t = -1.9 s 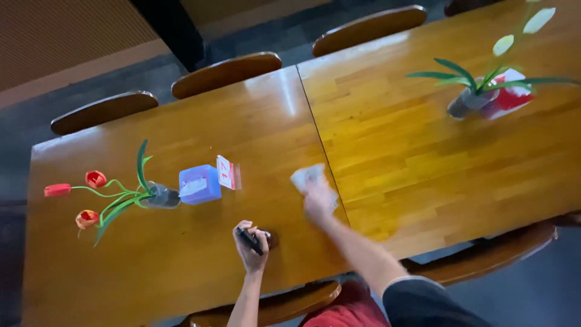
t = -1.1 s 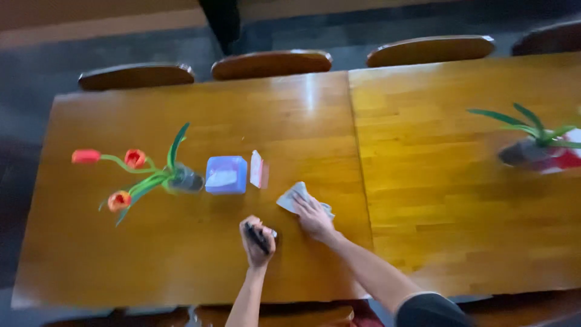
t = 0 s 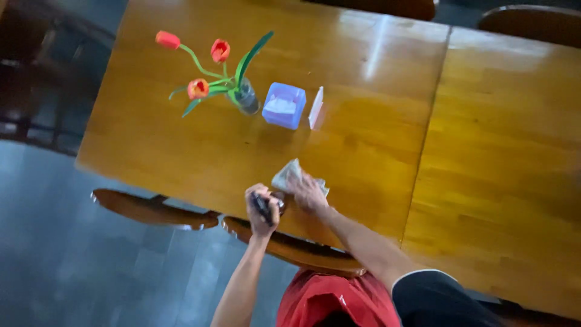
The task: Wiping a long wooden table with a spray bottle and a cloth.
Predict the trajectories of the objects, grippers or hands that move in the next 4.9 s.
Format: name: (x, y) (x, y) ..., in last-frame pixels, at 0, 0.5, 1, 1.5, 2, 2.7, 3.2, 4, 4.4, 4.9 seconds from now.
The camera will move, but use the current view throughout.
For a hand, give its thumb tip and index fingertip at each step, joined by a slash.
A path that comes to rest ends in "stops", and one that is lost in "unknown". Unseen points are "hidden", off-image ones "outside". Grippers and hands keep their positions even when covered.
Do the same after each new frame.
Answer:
brown spray bottle with black trigger: (270, 205) (292, 209) (331, 213) (366, 217) (424, 203) (441, 187) (469, 189) (406, 173) (388, 163) (326, 175)
light grey cloth: (295, 180) (361, 165) (454, 228) (451, 232) (498, 240) (566, 254) (547, 257) (442, 160) (509, 118) (352, 117)
left hand: (274, 196)/(265, 191) (292, 202)/(287, 197) (336, 204)/(333, 196) (371, 208)/(368, 196) (430, 198)/(429, 188) (448, 185)/(444, 173) (478, 186)/(479, 173) (414, 168)/(411, 158) (390, 156)/(385, 150) (330, 167)/(325, 161)
right hand: (307, 185)/(300, 170) (355, 183)/(355, 171) (431, 231)/(444, 218) (430, 238)/(447, 225) (473, 249)/(494, 236) (522, 252)/(542, 239) (515, 262)/(543, 250) (443, 173)/(444, 158) (466, 126)/(472, 110) (358, 126)/(352, 112)

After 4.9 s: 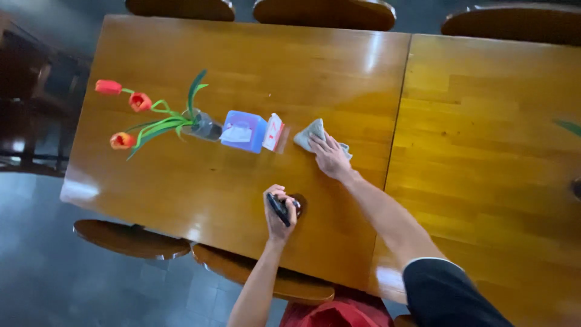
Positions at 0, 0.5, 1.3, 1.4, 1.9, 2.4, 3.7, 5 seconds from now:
brown spray bottle with black trigger: (285, 208) (229, 226) (215, 237) (223, 243) (259, 238) (310, 251) (176, 226) (190, 227)
light grey cloth: (318, 140) (284, 173) (269, 220) (293, 236) (311, 232) (408, 250) (267, 227) (272, 222)
left hand: (289, 198)/(283, 193) (231, 219)/(223, 216) (221, 229)/(215, 229) (230, 231)/(224, 229) (266, 229)/(258, 223) (318, 241)/(310, 235) (177, 216)/(178, 205) (191, 213)/(191, 206)
right hand: (324, 149)/(317, 135) (282, 192)/(273, 177) (280, 239)/(266, 222) (301, 252)/(291, 234) (310, 252)/(307, 232) (402, 270)/(407, 248) (270, 247)/(265, 224) (275, 239)/(269, 223)

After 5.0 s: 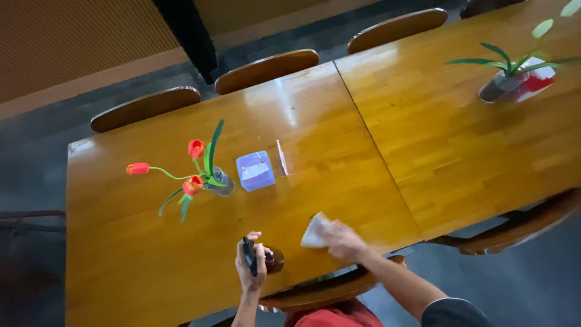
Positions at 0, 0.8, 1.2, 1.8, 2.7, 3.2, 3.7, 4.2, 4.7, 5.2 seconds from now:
brown spray bottle with black trigger: (263, 259) (250, 277) (217, 298) (207, 309) (221, 296) (250, 274) (286, 240) (301, 230) (311, 227) (309, 248)
light grey cloth: (320, 232) (328, 212) (262, 258) (252, 276) (328, 223) (358, 220) (339, 226) (325, 189) (349, 168) (399, 186)
left hand: (258, 246)/(255, 239) (242, 263)/(241, 257) (215, 285)/(212, 276) (203, 292)/(202, 284) (216, 279)/(217, 272) (246, 256)/(245, 249) (279, 228)/(276, 222) (295, 220)/(291, 213) (307, 220)/(301, 214) (305, 237)/(301, 230)
right hand: (330, 245)/(318, 232) (327, 230)/(320, 212) (269, 274)/(260, 259) (264, 287)/(253, 272) (320, 237)/(320, 221) (351, 237)/(348, 221) (351, 237)/(337, 224) (330, 203)/(324, 192) (347, 183)/(345, 167) (393, 202)/(392, 184)

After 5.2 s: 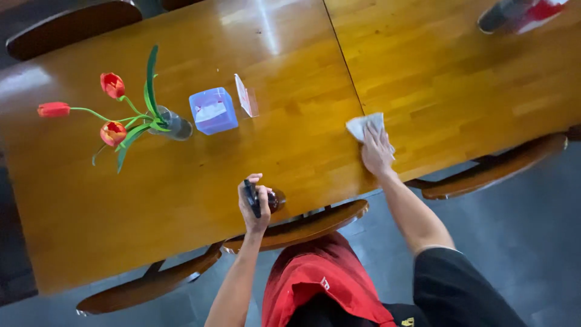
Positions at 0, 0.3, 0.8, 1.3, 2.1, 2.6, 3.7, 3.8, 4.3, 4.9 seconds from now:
brown spray bottle with black trigger: (265, 199) (282, 191) (320, 163) (360, 128) (367, 113) (373, 108) (371, 109) (376, 113) (397, 123) (400, 118)
light grey cloth: (369, 131) (335, 161) (381, 130) (412, 97) (367, 67) (431, 56) (395, 131) (411, 144) (450, 92) (427, 34)
left hand: (261, 188)/(256, 181) (281, 177)/(277, 169) (318, 153)/(315, 144) (358, 116)/(352, 109) (365, 106)/(359, 98) (372, 101)/(369, 92) (374, 102)/(370, 91) (377, 108)/(374, 96) (399, 114)/(393, 105) (403, 109)/(395, 103)
right hand: (361, 148)/(362, 129) (342, 174)/(337, 157) (378, 143)/(387, 126) (403, 110)/(407, 95) (368, 83)/(364, 70) (425, 71)/(425, 52) (399, 148)/(395, 127) (416, 160)/(411, 139) (446, 102)/(453, 85) (423, 49)/(426, 31)

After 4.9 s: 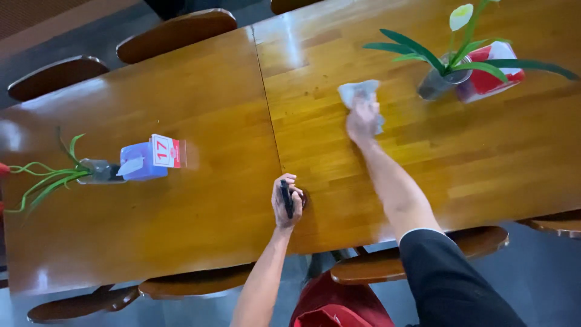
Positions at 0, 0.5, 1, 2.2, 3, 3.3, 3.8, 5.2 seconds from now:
brown spray bottle with black trigger: (292, 199) (292, 201) (364, 202) (427, 186) (430, 188) (440, 182) (456, 179) (376, 192)
light grey cloth: (361, 100) (388, 199) (409, 176) (441, 136) (523, 132) (471, 184) (492, 132) (423, 121)
left hand: (295, 191)/(291, 182) (296, 194)/(293, 185) (370, 191)/(366, 180) (430, 178)/(423, 164) (431, 178)/(427, 164) (443, 174)/(438, 160) (460, 170)/(455, 157) (380, 183)/(369, 171)
right hand: (358, 114)/(359, 97) (393, 216)/(387, 196) (419, 192)/(412, 173) (440, 155)/(437, 137) (507, 148)/(515, 127) (484, 201)/(468, 183) (486, 149)/(485, 132) (417, 139)/(415, 117)

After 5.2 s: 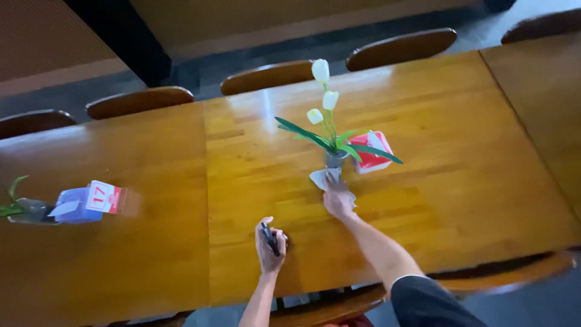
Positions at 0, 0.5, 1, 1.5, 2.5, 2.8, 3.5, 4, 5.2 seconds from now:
brown spray bottle with black trigger: (276, 240) (282, 239) (367, 228) (393, 219) (408, 209) (421, 208) (429, 203) (399, 213) (237, 279)
light grey cloth: (329, 183) (350, 239) (394, 203) (443, 174) (429, 224) (506, 197) (518, 188) (426, 217) (305, 223)
left hand: (280, 232)/(272, 221) (285, 230)/(279, 219) (367, 220)/(363, 209) (394, 212)/(390, 203) (411, 203)/(406, 194) (424, 202)/(421, 192) (433, 198)/(432, 186) (402, 207)/(398, 197) (235, 269)/(228, 260)
right hand: (326, 197)/(323, 179) (360, 254)/(346, 237) (401, 216)/(394, 201) (438, 184)/(439, 168) (437, 240)/(426, 221) (500, 213)/(500, 196) (510, 200)/(515, 183) (436, 229)/(425, 213) (306, 239)/(302, 222)

